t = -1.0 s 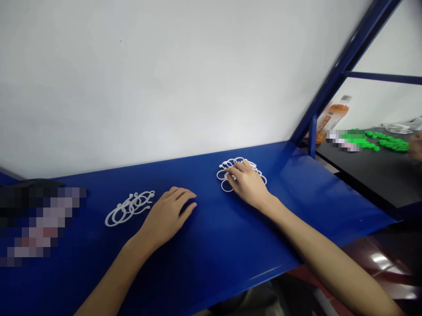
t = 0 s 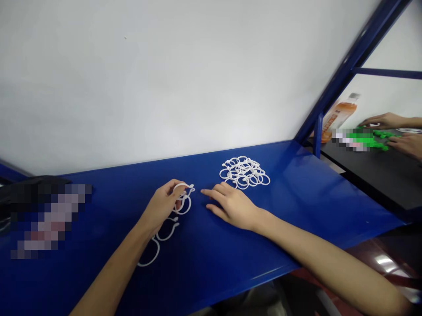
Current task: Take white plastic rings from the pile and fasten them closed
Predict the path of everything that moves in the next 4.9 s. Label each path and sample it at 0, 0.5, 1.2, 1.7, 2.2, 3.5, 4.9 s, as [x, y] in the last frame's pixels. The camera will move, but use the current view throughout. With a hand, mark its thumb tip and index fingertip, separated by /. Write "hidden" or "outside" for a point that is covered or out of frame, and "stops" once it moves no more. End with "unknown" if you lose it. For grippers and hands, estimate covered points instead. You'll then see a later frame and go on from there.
white plastic ring: [183, 190] [208, 196] [215, 193] [206, 198] [205, 204] [210, 213] [261, 165]
white plastic ring: [183, 205] [202, 207] [200, 203] [199, 200] [201, 196] [201, 198] [192, 203]
white plastic ring: [178, 205] [196, 208] hidden hidden hidden hidden hidden
left hand: [186, 185]/[188, 189] [202, 202]/[204, 196] [196, 198]/[199, 185] [203, 205]/[196, 204] [202, 208]/[198, 205] [199, 198]/[202, 205] [195, 201]/[196, 203]
right hand: [208, 206]/[201, 193] [211, 193]/[209, 191] [214, 192]/[210, 185] [212, 200]/[201, 193] [208, 206]/[201, 200] [210, 207]/[212, 211] [262, 161]/[260, 162]

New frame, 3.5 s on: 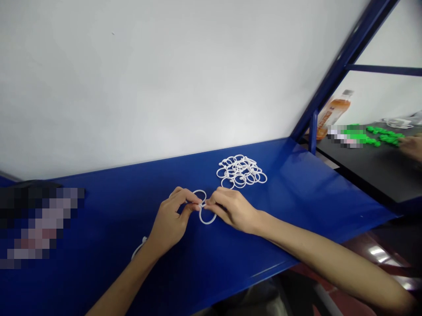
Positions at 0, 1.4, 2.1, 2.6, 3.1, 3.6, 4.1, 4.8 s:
white plastic ring: [208, 213] [258, 163] [255, 164] hidden hidden hidden hidden hidden
white plastic ring: [198, 198] [189, 203] [210, 240] [217, 245] [225, 250] [225, 248] [261, 172] [261, 177]
left hand: [196, 199]/[199, 205] [193, 202]/[194, 203] [217, 235]/[215, 225] [216, 244]/[212, 237] [216, 248]/[215, 247] [212, 244]/[209, 244] [204, 243]/[205, 236] [199, 203]/[195, 187]
right hand: [207, 207]/[209, 211] [259, 159]/[257, 160] [255, 161]/[257, 157] [241, 233]/[238, 210] [223, 264]/[217, 246] [223, 256]/[216, 233] [260, 171]/[263, 170] [261, 179]/[257, 172]

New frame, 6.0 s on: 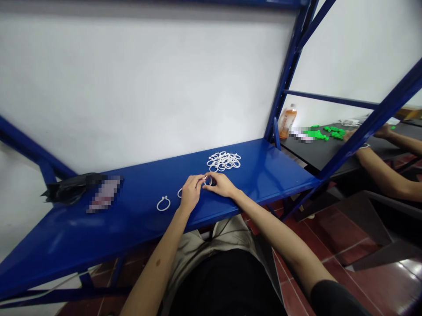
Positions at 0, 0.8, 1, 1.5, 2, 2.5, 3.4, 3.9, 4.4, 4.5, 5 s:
white plastic ring: [208, 181] [210, 181] [217, 173] [231, 166] hidden hidden hidden hidden hidden hidden hidden
white plastic ring: [181, 193] [181, 193] [182, 193] [184, 194] [185, 194] [187, 193] [189, 191] [198, 191] [198, 193] [198, 192] [201, 185]
left hand: [203, 179]/[205, 177] [203, 182]/[206, 182] [198, 180]/[201, 175] [190, 186]/[192, 184] [185, 195]/[192, 185] [192, 191]/[194, 189] [193, 190]/[189, 192] [195, 191]/[194, 195] [194, 192]/[196, 196] [195, 192]/[196, 196] [193, 189]/[195, 184]
right hand: [204, 187]/[204, 177] [205, 187]/[206, 179] [213, 177]/[214, 168] [227, 171]/[228, 162] [227, 171]/[228, 163] [226, 172]/[227, 164] [231, 173]/[230, 171] [205, 197]/[202, 182] [199, 200]/[198, 189] [199, 201]/[198, 189] [203, 191]/[201, 178]

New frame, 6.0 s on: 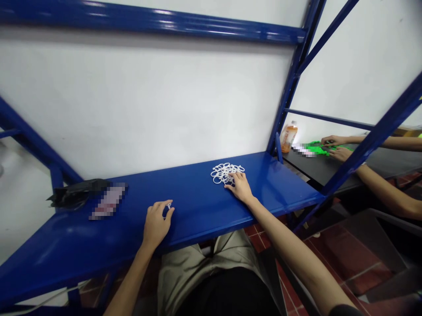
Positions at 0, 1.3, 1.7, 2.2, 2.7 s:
white plastic ring: [166, 209] [202, 200] [208, 189] [216, 183] hidden
left hand: [172, 207]/[172, 200] [196, 198]/[195, 201] [194, 196]/[195, 195] [196, 199]/[197, 201] [196, 199]/[198, 202]
right hand: [226, 184]/[227, 174] [202, 208]/[200, 197] [208, 194]/[206, 185] [214, 189]/[212, 188] [213, 191]/[213, 191]

